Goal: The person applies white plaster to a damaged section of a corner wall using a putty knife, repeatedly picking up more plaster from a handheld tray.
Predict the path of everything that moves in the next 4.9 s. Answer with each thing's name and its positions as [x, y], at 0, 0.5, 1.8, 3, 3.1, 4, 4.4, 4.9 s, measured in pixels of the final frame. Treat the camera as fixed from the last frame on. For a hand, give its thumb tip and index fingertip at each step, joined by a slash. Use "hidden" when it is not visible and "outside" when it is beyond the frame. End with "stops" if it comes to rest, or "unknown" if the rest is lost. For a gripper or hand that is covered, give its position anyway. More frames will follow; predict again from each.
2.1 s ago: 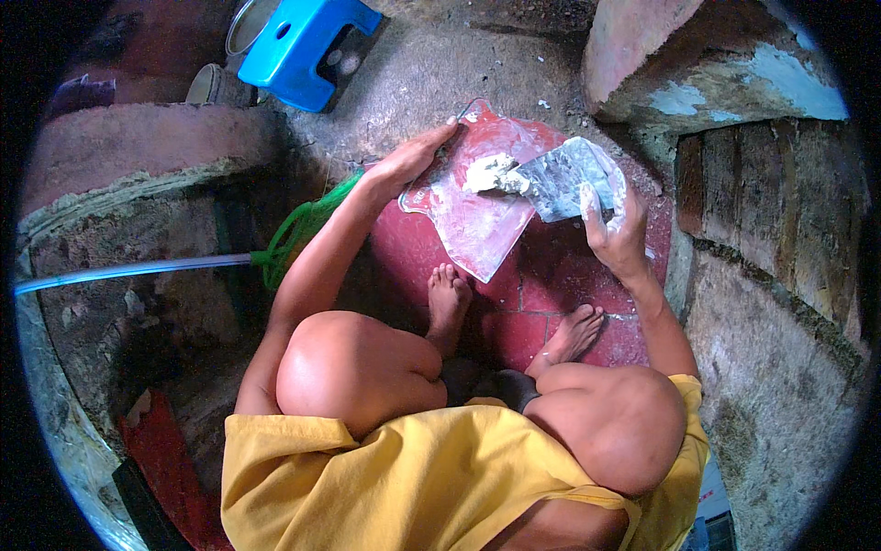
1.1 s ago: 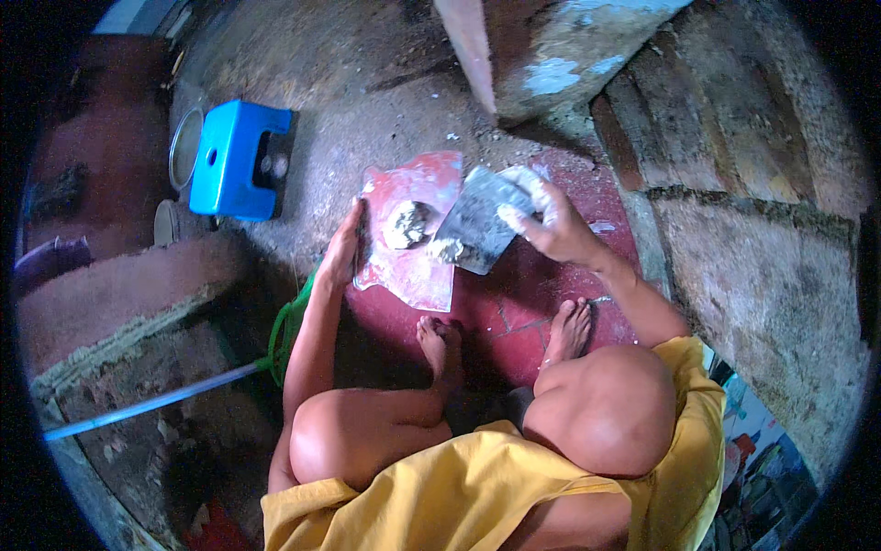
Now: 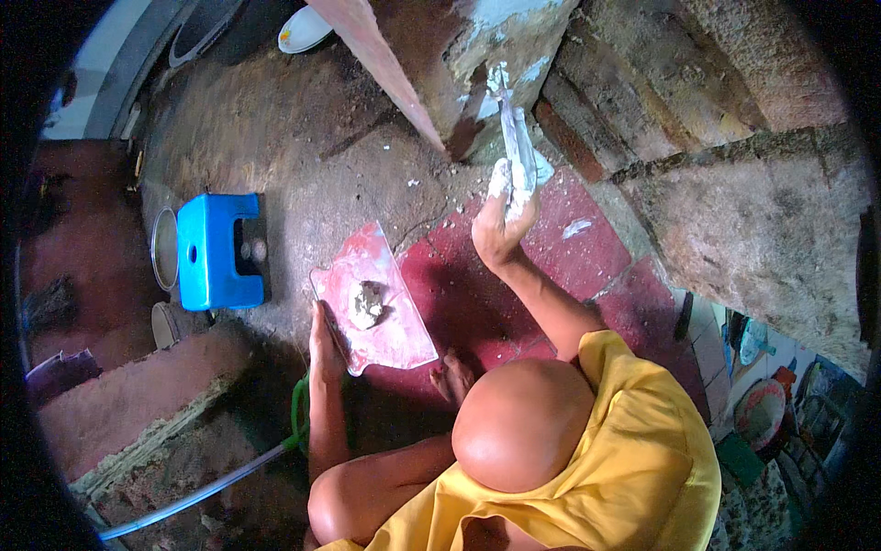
flat metal putty knife: [512, 138] [515, 139] [418, 147] [492, 88] [491, 87] [486, 93] [515, 82] [488, 83]
left hand: [317, 302]/[339, 289] [316, 301]/[340, 290] [321, 305]/[343, 298] [325, 295]/[349, 291] [325, 295]/[349, 291] [325, 295]/[349, 292] [326, 295]/[348, 298] [329, 296]/[352, 301]
right hand: [498, 174]/[504, 154] [499, 178]/[500, 166] [401, 186]/[417, 154] [511, 102]/[511, 80] [509, 99]/[508, 79] [516, 104]/[516, 82] [537, 97]/[546, 78] [518, 95]/[520, 72]

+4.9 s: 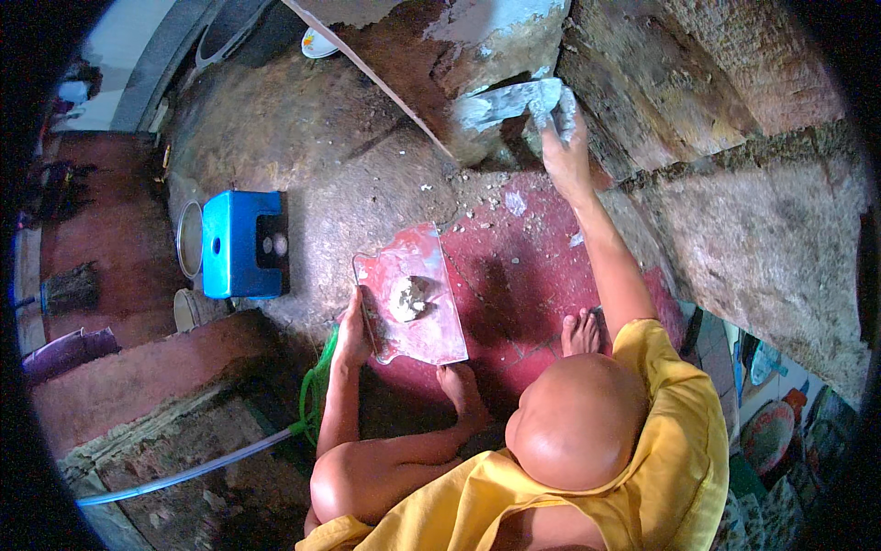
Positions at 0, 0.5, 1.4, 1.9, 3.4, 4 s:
red broken tile plaster tray: [412, 298] [414, 281] [413, 272] [409, 271] [399, 277] [386, 276]
flat metal putty knife: [515, 101] [536, 197] [496, 227] [519, 234] [434, 257] [480, 271]
left hand: [355, 291]/[377, 297] [357, 269]/[385, 263] [350, 255]/[380, 252] [345, 257]/[372, 253] [342, 264]/[374, 255] [327, 267]/[358, 258]
right hand: [541, 112]/[544, 91] [562, 194]/[557, 166] [518, 215]/[510, 189] [538, 225]/[537, 203] [454, 246]/[444, 215] [496, 261]/[480, 223]

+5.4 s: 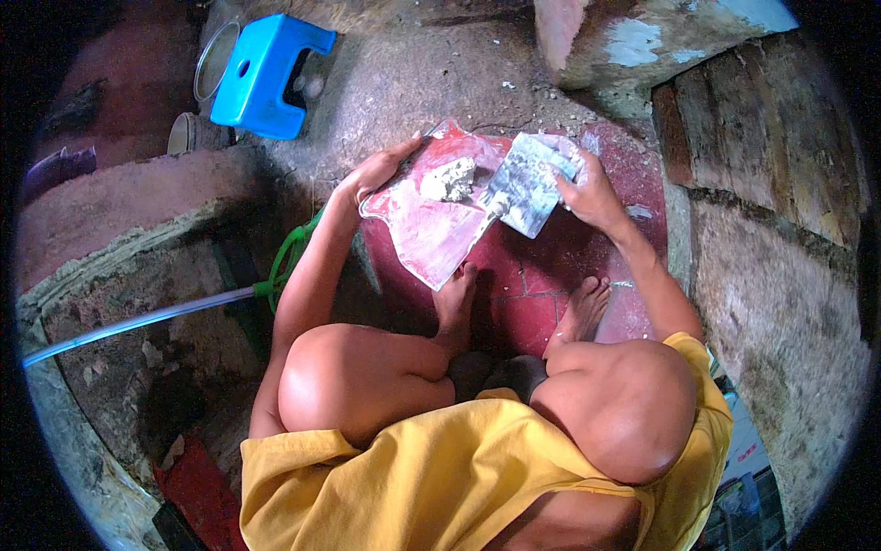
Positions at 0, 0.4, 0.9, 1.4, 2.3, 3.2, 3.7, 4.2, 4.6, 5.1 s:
red broken tile plaster tray: [442, 198] [430, 167] [416, 175] [405, 182] [402, 191] stops
flat metal putty knife: [529, 185] [530, 190] [660, 118] [638, 88] [568, 53] [619, 68] [563, 60] [641, 84] [599, 45] [610, 88]
left hand: [418, 139]/[439, 155] [376, 130]/[391, 138] [364, 143]/[380, 146] [355, 151]/[374, 155] [354, 157]/[375, 160] [357, 162]/[374, 168] unknown
right hand: [552, 170]/[543, 145] [566, 178]/[552, 151] [632, 133]/[667, 133] [610, 106]/[636, 107] [528, 68]/[565, 60] [588, 78]/[617, 80] [528, 76]/[562, 71] [615, 88]/[651, 87] [556, 56]/[602, 52] [582, 99]/[602, 109]

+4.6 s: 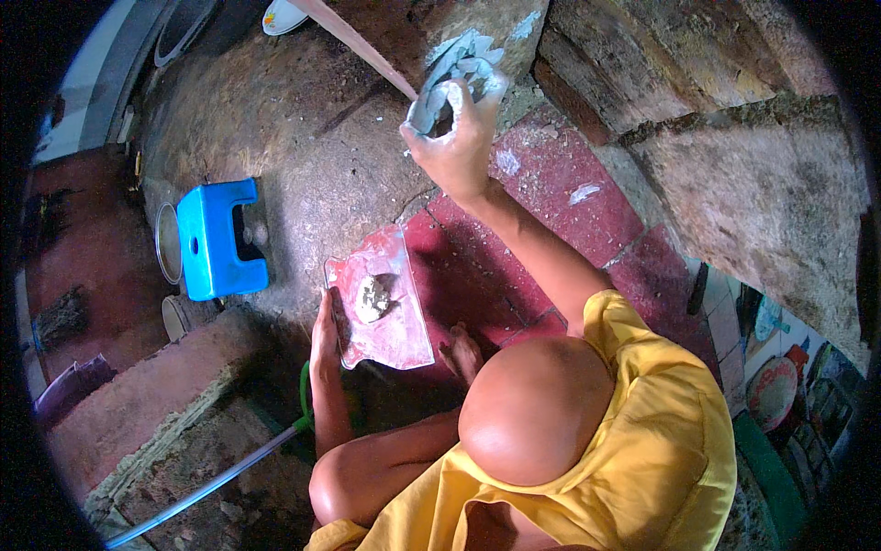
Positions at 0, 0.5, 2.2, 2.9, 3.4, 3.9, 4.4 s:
flat metal putty knife: [436, 85] [465, 123] [436, 112] [461, 98] [488, 92] [498, 103] [476, 126]
right hand: [410, 122]/[440, 92] [449, 150]/[468, 149] [423, 134]/[442, 117] [441, 119]/[463, 109] [467, 112]/[492, 109] [481, 115]/[501, 117] [463, 142]/[480, 145]

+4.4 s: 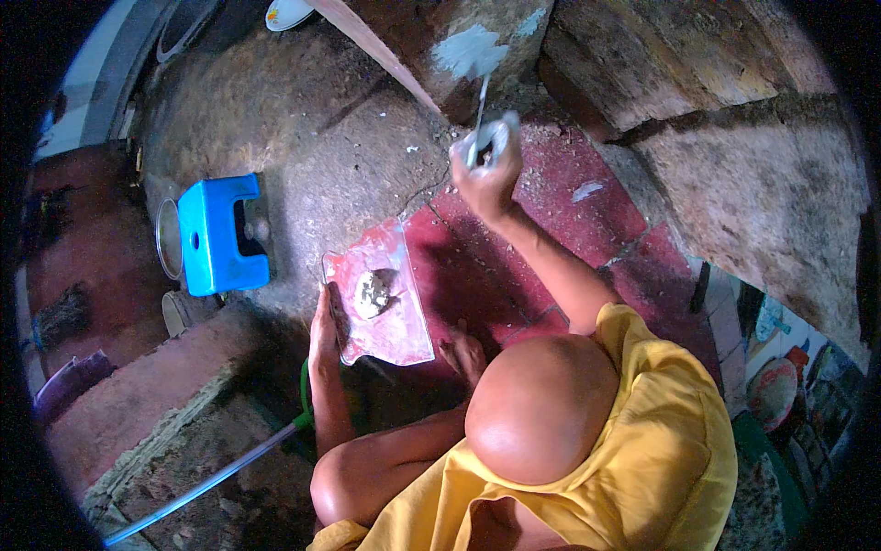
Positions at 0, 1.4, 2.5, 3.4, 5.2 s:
red broken tile plaster tray: [377, 295] [394, 282] [398, 301] [399, 292] [365, 297]
flat metal putty knife: [479, 121] [424, 272] [474, 204] [458, 292] [417, 123]
left hand: [322, 286]/[341, 281] [331, 256]/[357, 247] [339, 265]/[357, 262] [346, 260]/[360, 258] [312, 294]/[321, 287]
right hand: [466, 137]/[483, 140] [478, 288]/[447, 277] [500, 190]/[493, 164] [466, 271]/[445, 255] [396, 148]/[419, 130]

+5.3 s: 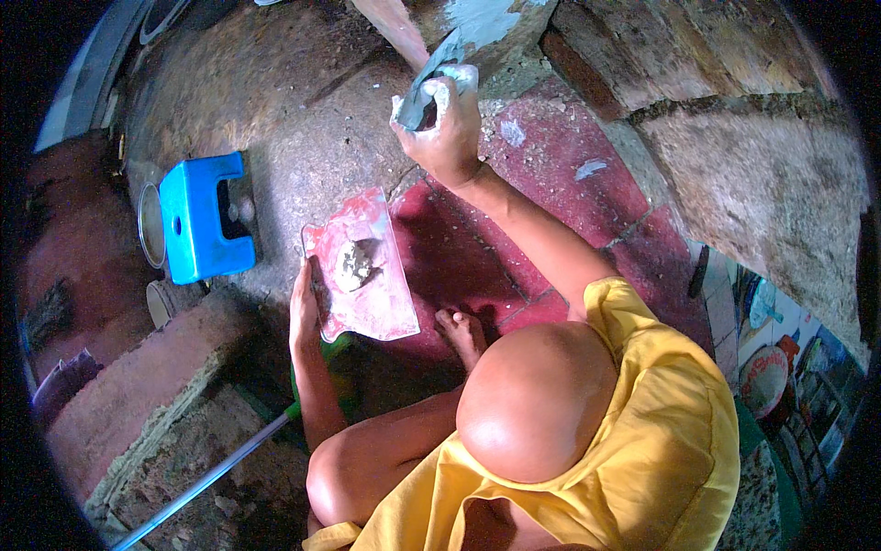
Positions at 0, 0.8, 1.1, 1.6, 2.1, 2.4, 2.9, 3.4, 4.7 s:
red broken tile plaster tray: [361, 267] [362, 269] [363, 268] [362, 264] [384, 235] [396, 226] [386, 239] [396, 252] [340, 260]
flat metal putty knife: [428, 80] [429, 94] [476, 76] [420, 169] [452, 182] [471, 195] [518, 140] [479, 176] [507, 88]
left hand: [305, 263]/[314, 257] [308, 263]/[320, 254] [307, 263]/[318, 255] [304, 259]/[318, 253] [321, 218]/[348, 208] [329, 206]/[361, 193] [309, 212]/[324, 211] [346, 204]/[367, 205] [284, 262]/[301, 253]
right hand: [403, 108]/[430, 88] [421, 120]/[435, 113] [454, 108]/[475, 101] [430, 198]/[445, 186] [486, 204]/[499, 192] [506, 222]/[507, 204] [551, 139]/[549, 99] [501, 163]/[489, 140] [492, 103]/[513, 98]

